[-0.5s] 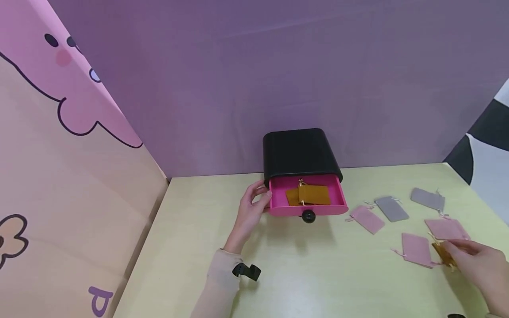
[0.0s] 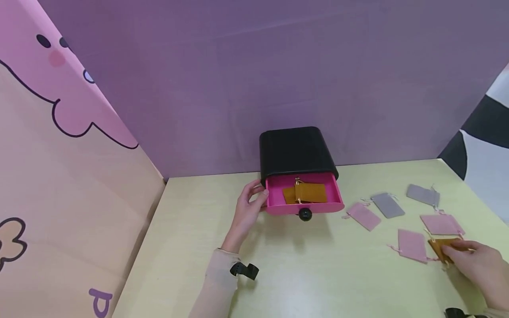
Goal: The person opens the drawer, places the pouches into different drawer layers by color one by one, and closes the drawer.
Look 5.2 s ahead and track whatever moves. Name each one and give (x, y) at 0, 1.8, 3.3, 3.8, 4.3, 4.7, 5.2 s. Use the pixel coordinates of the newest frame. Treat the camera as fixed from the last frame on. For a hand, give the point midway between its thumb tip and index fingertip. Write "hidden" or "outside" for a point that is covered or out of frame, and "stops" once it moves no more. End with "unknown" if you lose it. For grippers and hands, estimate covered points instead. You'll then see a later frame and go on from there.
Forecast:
mustard yellow drawstring pouch: (443, 248) (440, 248) (410, 228) (399, 223) (385, 216) (382, 209) (378, 198)
right hand: (452, 245) (454, 241) (422, 221) (409, 217) (396, 212) (393, 205) (386, 201)

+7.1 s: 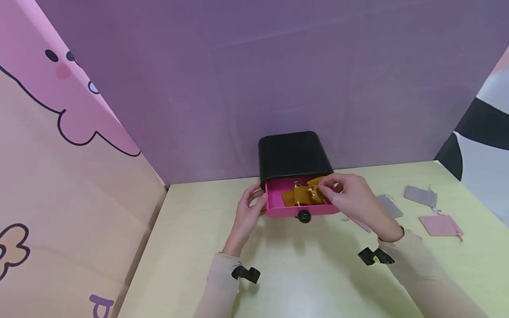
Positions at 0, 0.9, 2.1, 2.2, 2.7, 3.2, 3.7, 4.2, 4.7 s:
right hand: (327, 188) (320, 186) (320, 183) (321, 182) (328, 181) (322, 203) (312, 219) (313, 218) (314, 215)

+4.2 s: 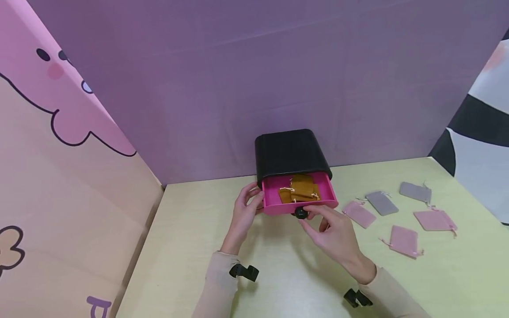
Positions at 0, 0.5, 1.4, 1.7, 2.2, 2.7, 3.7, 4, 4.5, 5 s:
pink drawer with black knob: (300, 201) (299, 199) (299, 197) (298, 195) (298, 193) (298, 191) (296, 188) (296, 186) stops
right hand: (310, 216) (311, 212) (309, 206) (309, 204) (308, 201) (308, 199) (306, 193) (306, 191) stops

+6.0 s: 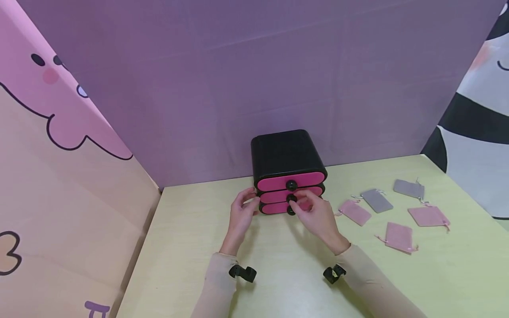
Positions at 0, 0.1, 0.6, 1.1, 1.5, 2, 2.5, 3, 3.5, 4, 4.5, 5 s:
right hand: (300, 198) (300, 198) (300, 199) (300, 200) (301, 201) (301, 201) (301, 203) (302, 205) (302, 208) (303, 209) stops

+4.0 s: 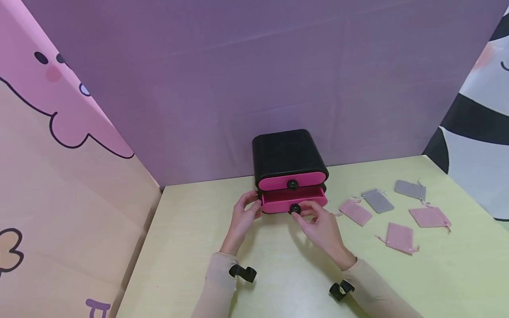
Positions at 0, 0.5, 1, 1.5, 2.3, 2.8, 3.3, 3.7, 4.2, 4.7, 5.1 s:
right hand: (304, 209) (304, 212) (304, 213) (305, 216) (306, 220) (306, 223) (306, 226) (307, 225) (315, 219) (326, 210) (335, 205)

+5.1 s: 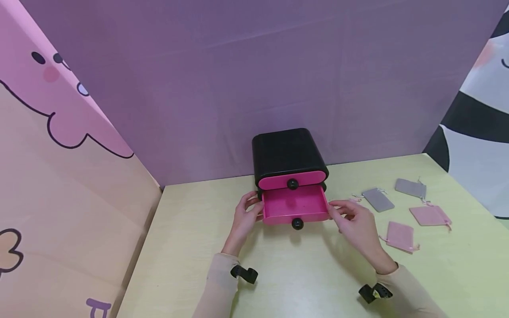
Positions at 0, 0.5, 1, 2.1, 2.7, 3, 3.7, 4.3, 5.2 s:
right hand: (335, 204) (348, 201) (354, 203) (362, 214) (362, 214) (362, 214) (363, 210) (365, 207) (360, 204)

